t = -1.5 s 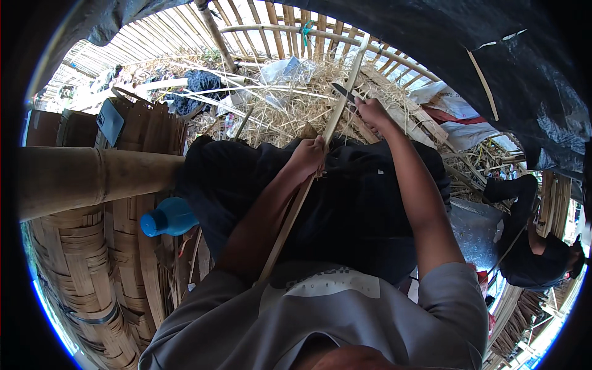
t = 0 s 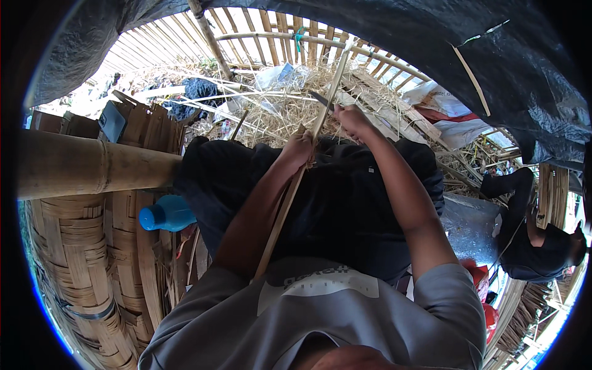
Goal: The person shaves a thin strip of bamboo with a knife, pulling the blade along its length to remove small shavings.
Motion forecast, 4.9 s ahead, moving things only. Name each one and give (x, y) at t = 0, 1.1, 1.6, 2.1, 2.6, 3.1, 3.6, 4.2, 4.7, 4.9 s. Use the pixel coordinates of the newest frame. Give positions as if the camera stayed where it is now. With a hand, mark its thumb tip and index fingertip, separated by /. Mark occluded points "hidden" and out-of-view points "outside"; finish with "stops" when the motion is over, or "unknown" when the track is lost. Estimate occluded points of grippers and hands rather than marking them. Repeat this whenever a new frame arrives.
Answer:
knife with pink handle: (330, 105) (324, 117) (321, 125) (349, 129) (362, 89) (345, 94) (341, 102) (330, 118) (336, 95) (341, 87)
right hand: (334, 104)/(345, 120) (326, 113)/(344, 125) (323, 116)/(343, 133) (351, 110)/(369, 134) (374, 83)/(365, 102) (349, 95)/(351, 105) (343, 103)/(350, 115) (333, 115)/(344, 128) (338, 95)/(345, 111) (341, 87)/(349, 104)

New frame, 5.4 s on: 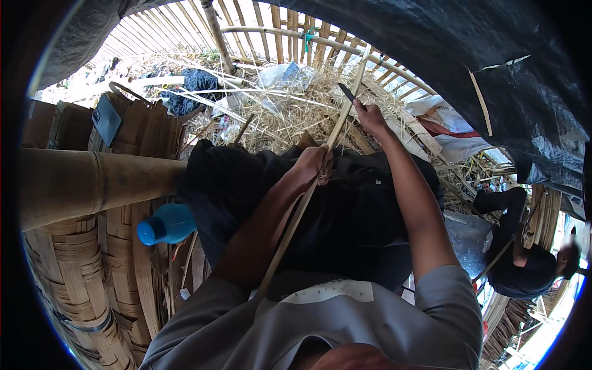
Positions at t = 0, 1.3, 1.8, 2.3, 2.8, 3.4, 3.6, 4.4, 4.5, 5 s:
knife with pink handle: (353, 100) (354, 97) (342, 110) (330, 125) (332, 120) (326, 125) (335, 127) (389, 105) (395, 101) (386, 99)
right hand: (354, 100)/(363, 120) (355, 96)/(361, 115) (344, 111)/(356, 131) (333, 126)/(345, 144) (338, 120)/(345, 133) (329, 124)/(349, 141) (340, 126)/(361, 145) (402, 96)/(392, 119) (407, 95)/(393, 117) (385, 106)/(391, 117)

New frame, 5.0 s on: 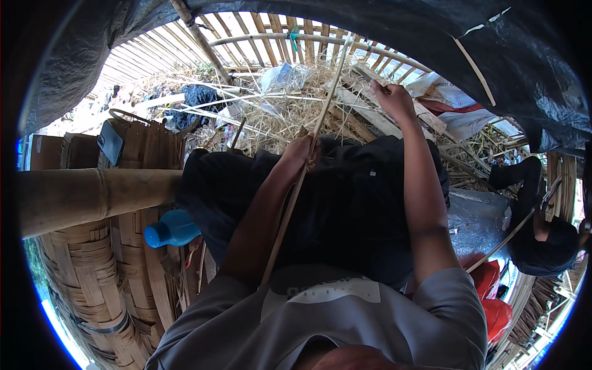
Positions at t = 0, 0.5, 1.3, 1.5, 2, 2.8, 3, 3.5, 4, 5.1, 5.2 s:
knife with pink handle: (373, 81) (383, 95) (372, 97) (370, 98) (357, 117) (382, 135) (390, 140) (412, 158) (438, 270) (330, 91) (332, 89)
right hand: (372, 89)/(382, 99) (380, 88)/(393, 99) (369, 93)/(389, 97) (369, 95)/(391, 101) (359, 119)/(370, 117) (380, 121)/(383, 120) (370, 103)/(375, 102) (407, 175)/(422, 162) (438, 292)/(446, 277) (331, 91)/(339, 103) (332, 88)/(340, 100)

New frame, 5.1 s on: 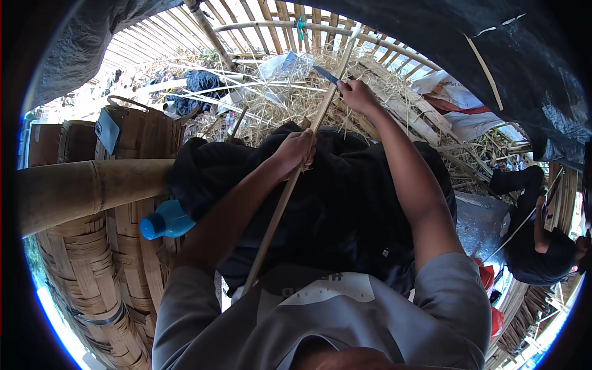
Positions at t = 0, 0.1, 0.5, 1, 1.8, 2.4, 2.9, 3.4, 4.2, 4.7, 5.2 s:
long thin bamboo strip: (311, 137) (306, 136) (311, 141) (309, 143) (311, 140) (309, 141) (294, 170) (289, 173) (310, 150) stops
knife with pink handle: (337, 82) (339, 81) (336, 85) (335, 100) (336, 95) (323, 110) (356, 104) (362, 100) (328, 121) (339, 111) (315, 119)
left hand: (311, 128)/(314, 144) (307, 127)/(309, 143) (309, 139)/(312, 156) (307, 139)/(309, 157) (308, 132)/(312, 150) (305, 132)/(310, 149) (290, 165)/(295, 183) (284, 169)/(289, 190) (307, 144)/(311, 160) stops
right hand: (338, 82)/(346, 95) (339, 80)/(346, 92) (338, 85)/(348, 102) (339, 103)/(347, 120) (339, 98)/(348, 117) (327, 104)/(332, 121) (359, 102)/(364, 125) (367, 100)/(364, 121) (338, 118)/(340, 128) (343, 115)/(344, 125) (317, 121)/(335, 139)

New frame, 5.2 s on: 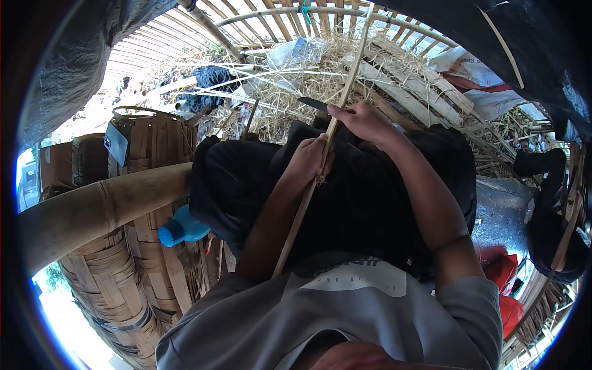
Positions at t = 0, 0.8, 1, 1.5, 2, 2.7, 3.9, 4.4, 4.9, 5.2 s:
long thin bamboo strip: (327, 144) (327, 141) (328, 141) (322, 151) (326, 144) (328, 141) (329, 131) (331, 135) (333, 139) (330, 141)
knife with pink handle: (327, 108) (370, 78) (335, 89) (313, 141) (365, 147) hidden (396, 60) (370, 25) (369, 54) (351, 88)
right hand: (330, 110)/(351, 128) (372, 77)/(375, 104) (342, 91)/(351, 109) (321, 143)/(334, 155) (366, 116)/(377, 147) (339, 115)/(357, 125) (396, 59)/(406, 72) (365, 34)/(376, 43) (371, 52)/(375, 62) (354, 82)/(367, 90)

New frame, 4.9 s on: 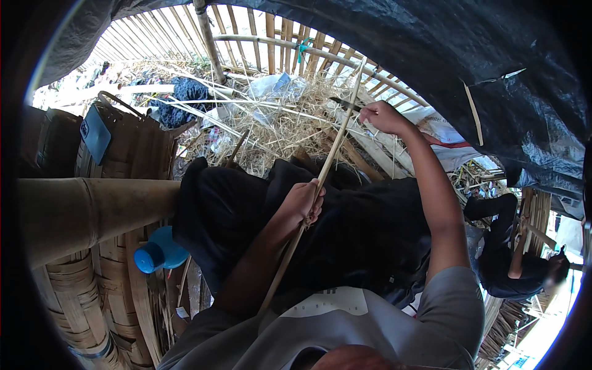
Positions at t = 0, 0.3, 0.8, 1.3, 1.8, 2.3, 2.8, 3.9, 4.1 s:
long thin bamboo strip: (320, 183) (317, 184) (319, 179) (315, 184) (312, 187) (312, 187) (316, 185) (285, 227) (296, 220)
knife with pink handle: (359, 109) (339, 138) (357, 118) (379, 107) (343, 124) (335, 160) hidden (387, 149) (353, 129)
left hand: (315, 178)/(320, 196) (314, 179)/(319, 196) (314, 177)/(318, 195) (312, 181)/(317, 197) (310, 180)/(319, 195) (311, 175)/(315, 195) (312, 178)/(315, 199) (279, 225)/(285, 245) (291, 223)/(294, 244)
right hand: (362, 108)/(361, 117) (345, 134)/(352, 142) (360, 110)/(367, 120) (383, 102)/(379, 121) (336, 131)/(341, 142) (334, 159)/(344, 174) (356, 126)/(361, 137) (387, 145)/(382, 154) (351, 134)/(352, 156)

